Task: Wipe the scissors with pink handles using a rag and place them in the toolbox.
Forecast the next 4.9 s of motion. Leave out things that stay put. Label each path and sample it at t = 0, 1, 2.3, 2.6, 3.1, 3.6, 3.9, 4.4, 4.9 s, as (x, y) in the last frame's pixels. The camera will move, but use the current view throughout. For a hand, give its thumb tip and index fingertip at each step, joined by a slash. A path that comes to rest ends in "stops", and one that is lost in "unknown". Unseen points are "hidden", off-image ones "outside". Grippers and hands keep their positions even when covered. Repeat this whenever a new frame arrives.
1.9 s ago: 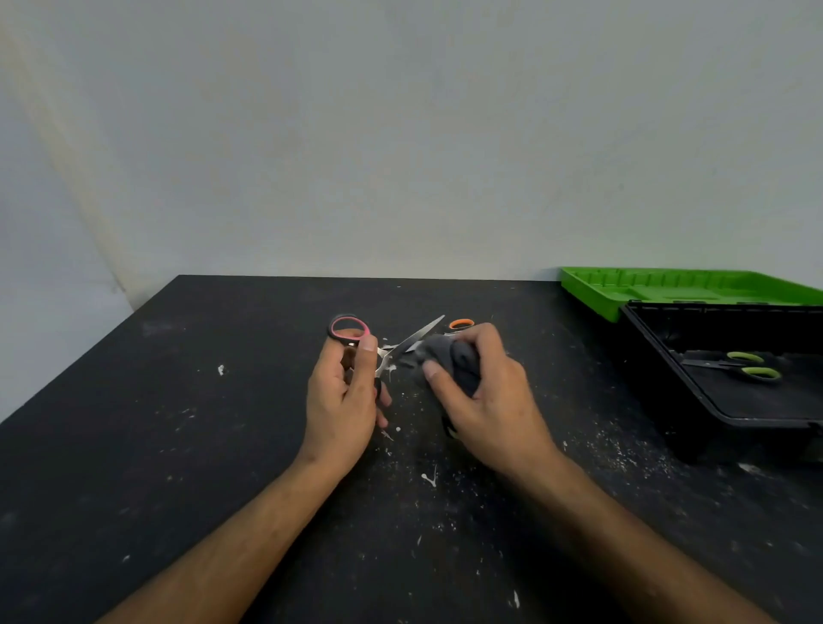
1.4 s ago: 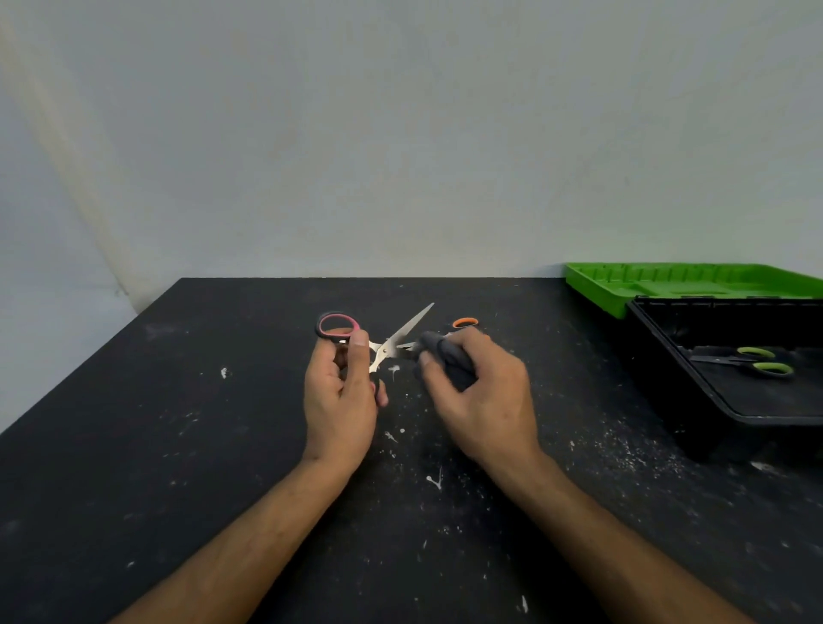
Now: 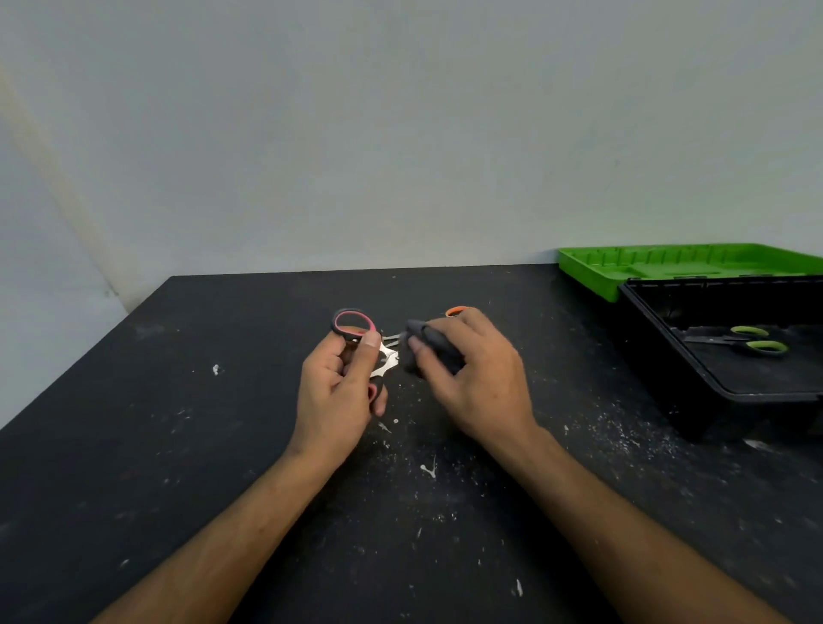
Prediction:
pink-handled scissors: (385, 356) (392, 383) (399, 384) (400, 379) (392, 377) (394, 379) (401, 381) (399, 388) (401, 390)
dark gray rag: (432, 347) (493, 379) (434, 363) (450, 343) (438, 363) (447, 352) (466, 326) (427, 292) (395, 345)
left hand: (370, 333)/(378, 354) (382, 349)/(389, 365) (414, 392)/(415, 405) (415, 392)/(416, 406) (407, 390)/(408, 402) (410, 391)/(414, 401) (419, 394)/(419, 406) (418, 403)/(415, 414) (414, 401)/(413, 418)
right hand: (418, 340)/(424, 334) (448, 385)/(490, 374) (416, 367)/(408, 340) (432, 342)/(432, 322) (414, 361)/(415, 343) (433, 344)/(432, 329) (447, 313)/(448, 297) (396, 289)/(400, 276) (370, 333)/(374, 320)

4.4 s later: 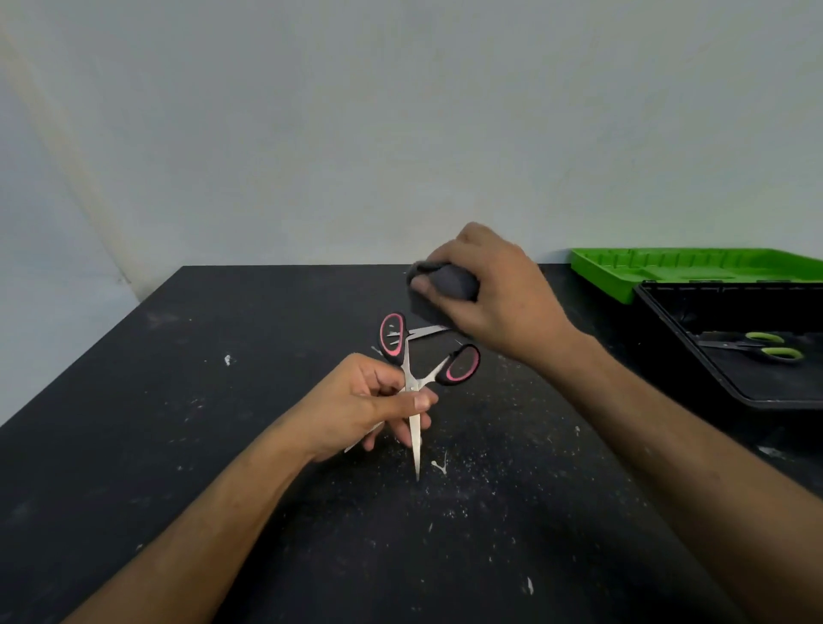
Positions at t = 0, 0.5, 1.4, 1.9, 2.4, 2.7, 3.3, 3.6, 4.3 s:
pink-handled scissors: (413, 383) (413, 385) (406, 366) (431, 360) (449, 345) (412, 351) (376, 332) (382, 339) (389, 348)
dark gray rag: (444, 288) (410, 340) (521, 382) (507, 376) (520, 385) (498, 379) (410, 373) (415, 376) (430, 355)
left hand: (432, 399)/(427, 410) (427, 397)/(425, 413) (419, 379)/(424, 392) (430, 342)/(414, 310) (463, 346)/(461, 331) (405, 330)/(403, 322) (385, 337)/(390, 339) (381, 336)/(388, 337) (378, 330)/(385, 336)
right hand: (413, 284)/(417, 271) (387, 328)/(389, 315) (468, 352)/(478, 363) (470, 329)/(467, 344) (480, 317)/(485, 356) (483, 331)/(484, 336) (400, 383)/(391, 365) (411, 387)/(393, 365) (424, 355)/(406, 331)

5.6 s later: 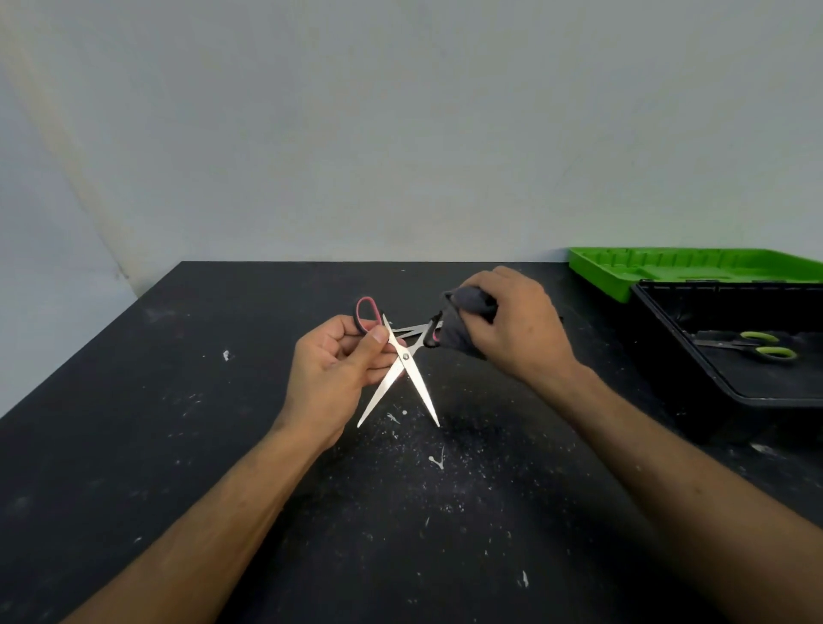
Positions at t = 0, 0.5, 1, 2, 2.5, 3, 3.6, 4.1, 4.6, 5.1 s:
pink-handled scissors: (405, 354) (408, 356) (406, 357) (413, 396) (416, 399) (413, 360) (416, 364) (426, 355) (437, 365) (451, 357)
dark gray rag: (464, 319) (473, 325) (484, 356) (407, 350) (413, 348) (446, 323) (460, 328) (484, 343) (512, 323) (491, 384)
left hand: (379, 332)/(384, 331) (382, 332)/(387, 332) (381, 333)/(388, 331) (417, 388)/(411, 347) (426, 384)/(420, 346) (410, 372)/(409, 334) (413, 372)/(416, 338) (411, 361)/(427, 342) (424, 380)/(431, 347) (438, 370)/(448, 345)
right hand: (460, 306)/(458, 299) (472, 314)/(469, 300) (451, 325)/(456, 344) (405, 361)/(387, 344) (407, 342)/(392, 316) (435, 285)/(438, 295) (444, 297)/(449, 307) (456, 322)/(451, 325) (485, 268)/(491, 286) (454, 352)/(443, 346)

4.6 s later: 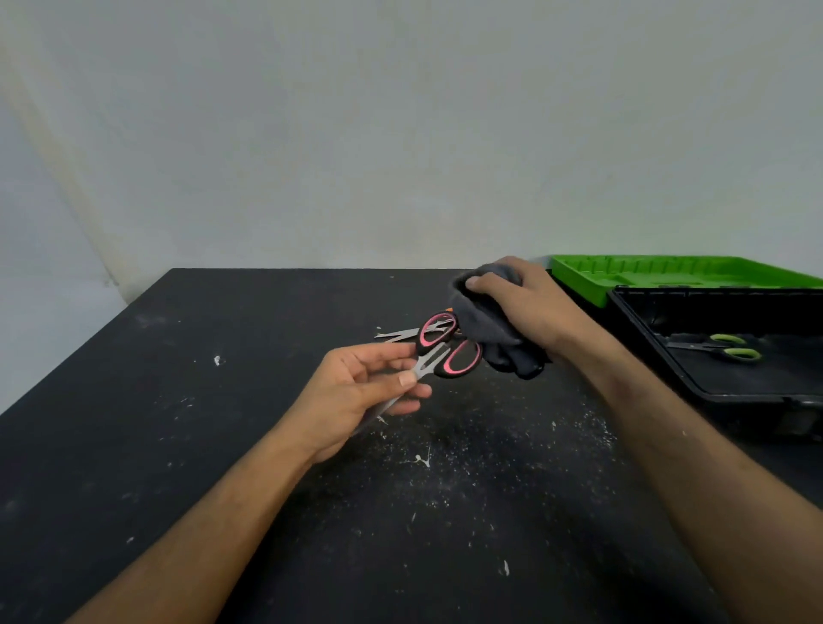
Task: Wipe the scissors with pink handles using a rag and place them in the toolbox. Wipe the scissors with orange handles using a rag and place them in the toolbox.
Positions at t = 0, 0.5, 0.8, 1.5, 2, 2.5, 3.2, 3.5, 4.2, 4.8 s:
pink-handled scissors: (423, 367) (436, 360) (455, 368) (702, 294) (754, 368) (747, 387) stops
orange-handled scissors: (409, 333) (409, 333) (409, 333) (409, 333) (409, 333) (409, 333) (432, 334) (427, 320) (403, 348) (378, 356)
dark gray rag: (495, 327) (475, 386) (518, 400) (538, 417) (538, 417) (538, 417) (538, 417) (538, 417) (525, 402) (409, 353)
left hand: (410, 381)/(417, 350) (424, 372)/(433, 348) (437, 378)/(446, 380) (683, 298)/(690, 306) (705, 350)/(695, 335) (622, 333)/(621, 318) (428, 325)/(429, 318) (443, 291)/(440, 295) (398, 327)/(398, 331) (386, 338)/(382, 339)
right hand: (468, 275)/(474, 291) (439, 354)/(428, 349) (459, 359)/(481, 388) (716, 267)/(711, 252) (765, 355)/(771, 364) (691, 313)/(697, 312) (461, 302)/(457, 310) (454, 272)/(452, 279) (526, 392)/(511, 383) (395, 366)/(397, 339)

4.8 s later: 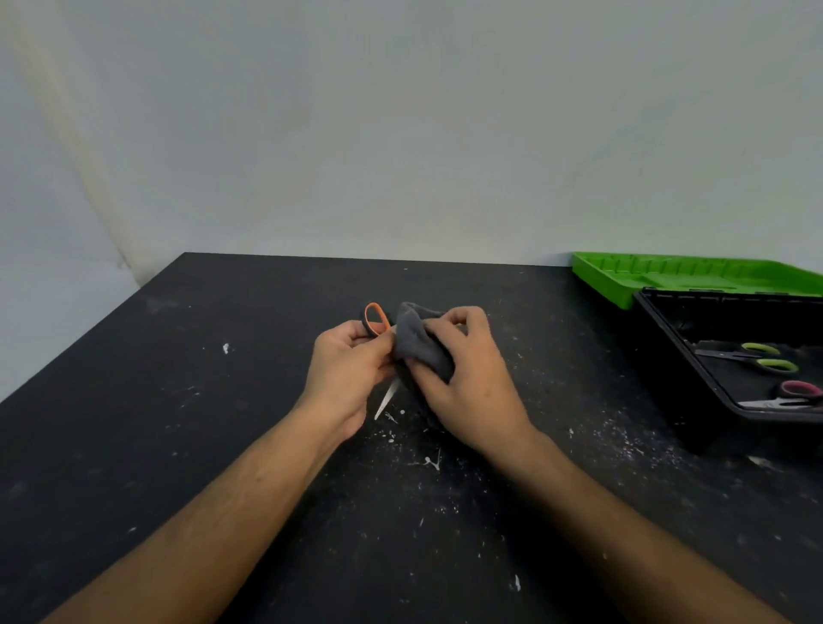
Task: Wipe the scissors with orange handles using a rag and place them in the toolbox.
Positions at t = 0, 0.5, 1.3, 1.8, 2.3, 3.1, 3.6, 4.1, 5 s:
orange-handled scissors: (390, 350) (388, 332) (401, 323) (377, 289) (412, 307) (413, 349) (421, 360) (426, 364) (430, 367)
dark gray rag: (422, 350) (415, 400) (443, 389) (461, 379) (402, 394) (508, 363) (466, 309) (501, 312) (472, 320)
left hand: (399, 334)/(395, 335) (368, 316)/(362, 321) (376, 305)/(369, 309) (351, 280)/(343, 285) (384, 296)/(379, 299) (396, 323)/(388, 322) (406, 334)/(398, 331) (411, 337)/(406, 334) (417, 342)/(408, 338)
right hand: (407, 364)/(411, 335) (425, 432)/(412, 415) (427, 343)/(437, 368) (491, 334)/(451, 336) (395, 347)/(383, 340) (495, 289)/(500, 304) (451, 302)/(458, 294) (478, 283)/(492, 297) (457, 315)/(469, 314)

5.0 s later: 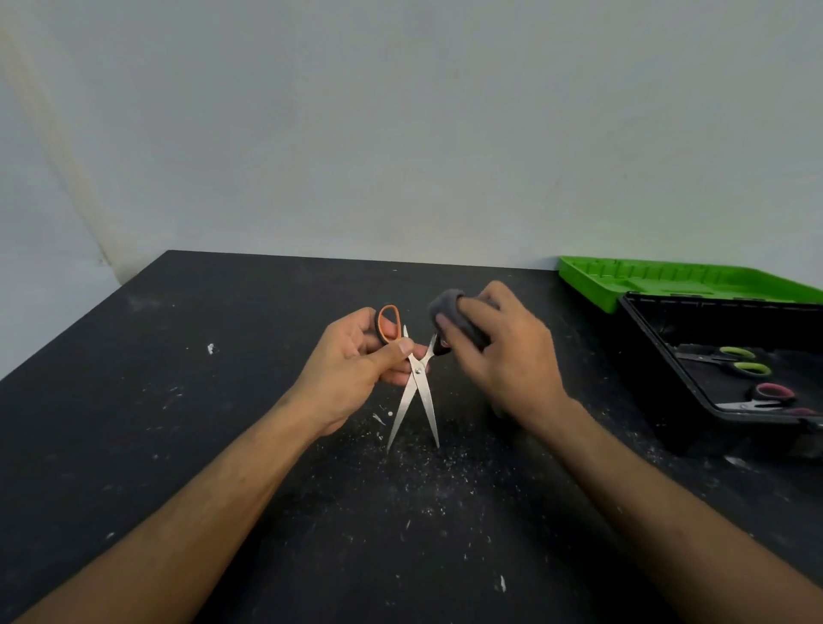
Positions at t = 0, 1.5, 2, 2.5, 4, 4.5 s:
orange-handled scissors: (418, 368) (411, 375) (417, 368) (432, 346) (396, 339) (381, 331)
dark gray rag: (460, 322) (462, 304) (530, 401) (525, 395) (433, 351) (421, 343)
left hand: (405, 343)/(397, 339) (412, 360)/(402, 344) (416, 351)/(415, 335) (423, 334)/(398, 296) (386, 338)/(394, 333) (369, 331)/(375, 327)
right hand: (446, 317)/(457, 316) (435, 285)/(440, 282) (470, 340)/(466, 353) (475, 318)/(468, 330) (430, 382)/(417, 368) (418, 370)/(408, 353)

